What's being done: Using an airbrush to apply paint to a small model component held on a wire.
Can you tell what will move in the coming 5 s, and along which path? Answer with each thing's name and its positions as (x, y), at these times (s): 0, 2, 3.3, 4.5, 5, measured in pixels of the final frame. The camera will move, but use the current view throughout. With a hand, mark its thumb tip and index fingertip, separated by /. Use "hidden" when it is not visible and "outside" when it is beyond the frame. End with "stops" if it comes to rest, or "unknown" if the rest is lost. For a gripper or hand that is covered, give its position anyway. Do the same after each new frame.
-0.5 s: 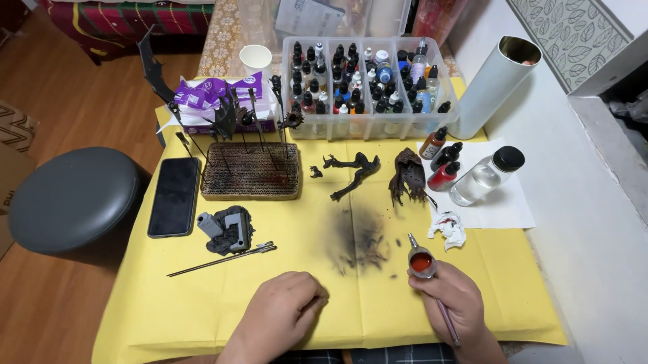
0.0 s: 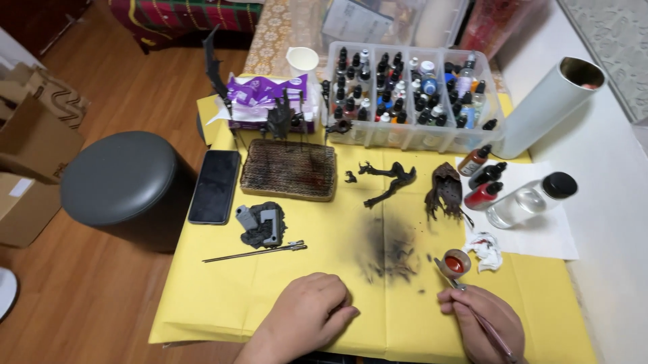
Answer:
silver airbrush with paint cup: (463, 290) (476, 303) (474, 306) (508, 294) (515, 295)
dark brown cloak-shaped model part: (446, 190) (446, 190) (455, 185) (397, 230) (395, 233)
left hand: (354, 311)/(338, 310) outside (433, 192)/(423, 204) (373, 222)/(374, 228) (372, 223)/(372, 228)
right hand: (454, 299)/(445, 295) (463, 297)/(466, 286) (458, 301)/(468, 306) (496, 291)/(504, 278) (502, 291)/(510, 277)

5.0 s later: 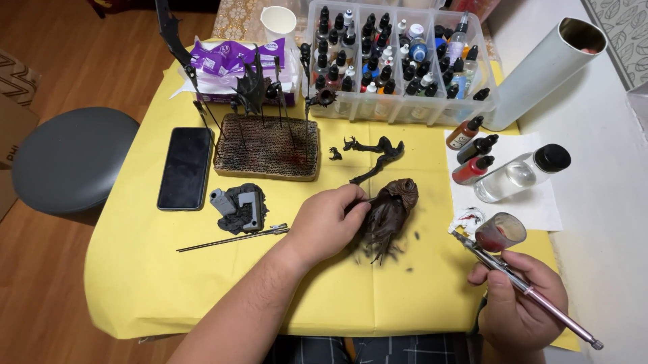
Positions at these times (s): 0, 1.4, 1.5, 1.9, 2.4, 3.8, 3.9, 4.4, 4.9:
silver airbrush with paint cup: (510, 273) (479, 254) (478, 254) (477, 254) (482, 257) (487, 261) stops
dark brown cloak-shaped model part: (389, 214) (358, 192) (356, 191) (357, 188) (395, 189) (408, 207) (405, 208) (414, 219) (414, 221)
left hand: (365, 204)/(364, 210) (351, 222)/(367, 226) (348, 226)/(372, 221) (362, 211)/(374, 216) (376, 202)/(377, 198) (376, 217)/(380, 220) (380, 217)/(383, 222) (417, 244)/(394, 241) (397, 230)/(409, 207)
right hand: (497, 270)/(505, 256) (466, 256)/(467, 249) (466, 255)/(466, 250) (465, 254)/(465, 248) (468, 253)/(466, 246) (473, 257)/(474, 250) (473, 257)/(474, 250) (469, 260)/(470, 249) (472, 260)/(475, 250)

